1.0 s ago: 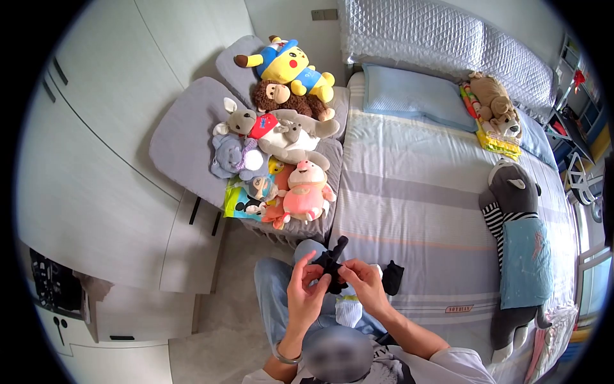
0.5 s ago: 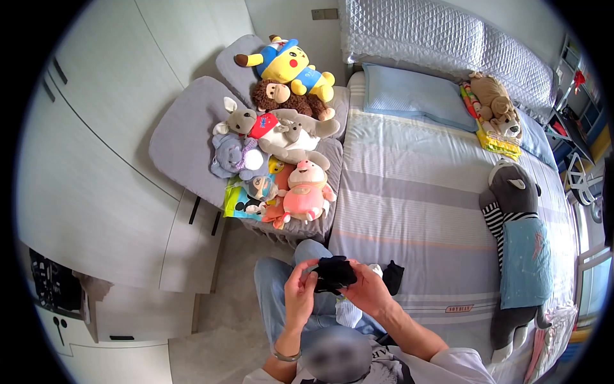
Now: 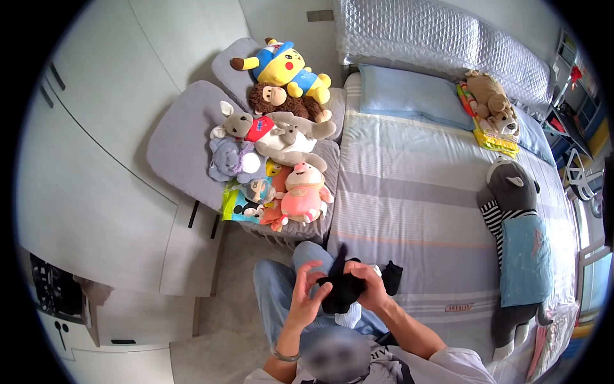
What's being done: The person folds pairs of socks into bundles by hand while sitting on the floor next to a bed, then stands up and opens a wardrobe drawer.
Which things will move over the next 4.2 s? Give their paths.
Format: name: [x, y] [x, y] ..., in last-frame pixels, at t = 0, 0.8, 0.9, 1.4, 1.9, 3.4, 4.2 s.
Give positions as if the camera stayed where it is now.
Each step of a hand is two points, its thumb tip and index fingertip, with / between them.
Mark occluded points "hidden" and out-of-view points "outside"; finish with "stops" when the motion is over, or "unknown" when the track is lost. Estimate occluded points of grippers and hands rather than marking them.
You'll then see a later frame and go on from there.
black sock pair with white logo: [342, 286] [333, 290] [331, 285] [311, 286] [324, 272] [230, 273] [187, 244]
black sock bundle: [391, 277] [391, 277] [391, 277] [391, 277] [381, 265] [220, 272] [184, 245]
white socks with yellow-green trim: [349, 316] [349, 316] [349, 316] [349, 316] [349, 316] [271, 263] [199, 233]
left hand: [330, 284]/[319, 264] [319, 281]/[316, 273] [309, 273]/[305, 269] [307, 275]/[301, 266] [341, 282]/[310, 260] [217, 267]/[215, 273] [175, 248]/[183, 241]
right hand: [354, 269]/[347, 275] [343, 289]/[331, 282] [351, 281]/[343, 276] [342, 296]/[340, 286] [389, 264]/[392, 251] [267, 258]/[262, 256] [193, 220]/[198, 223]

